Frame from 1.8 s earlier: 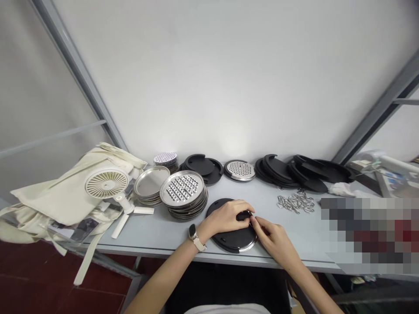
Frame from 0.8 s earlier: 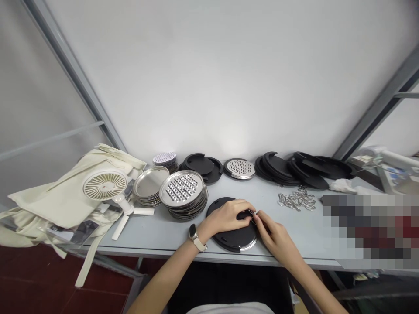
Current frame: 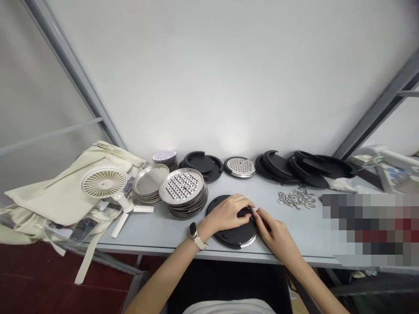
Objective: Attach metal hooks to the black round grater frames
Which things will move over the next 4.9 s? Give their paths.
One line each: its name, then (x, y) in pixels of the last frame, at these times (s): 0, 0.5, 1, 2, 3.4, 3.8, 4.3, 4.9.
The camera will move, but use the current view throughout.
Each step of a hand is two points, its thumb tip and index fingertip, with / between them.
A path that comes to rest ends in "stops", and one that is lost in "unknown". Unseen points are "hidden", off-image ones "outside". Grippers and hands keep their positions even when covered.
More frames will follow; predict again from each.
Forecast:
right hand: (255, 217)/(256, 223) (255, 217)/(257, 225) (255, 217)/(260, 227) (261, 215)/(267, 225) (255, 216)/(256, 223) (256, 216)/(260, 225) (255, 213)/(257, 223) (254, 214)/(255, 222)

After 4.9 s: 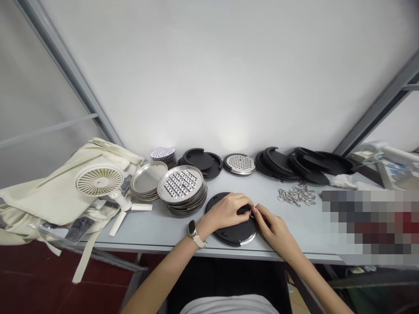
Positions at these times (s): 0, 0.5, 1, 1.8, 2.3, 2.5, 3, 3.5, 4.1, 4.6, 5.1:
right hand: (254, 212)/(255, 220) (254, 213)/(260, 223) (254, 214)/(260, 223) (257, 211)/(261, 218) (254, 214)/(253, 211) (256, 213)/(255, 213) (257, 212)/(259, 219) (253, 210)/(251, 213) (254, 212)/(251, 217) (254, 214)/(253, 220) (255, 214)/(254, 219)

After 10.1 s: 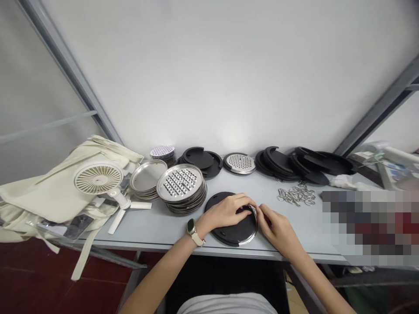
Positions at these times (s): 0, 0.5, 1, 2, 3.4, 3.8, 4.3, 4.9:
right hand: (257, 213)/(259, 221) (254, 213)/(251, 217) (255, 213)/(257, 221) stops

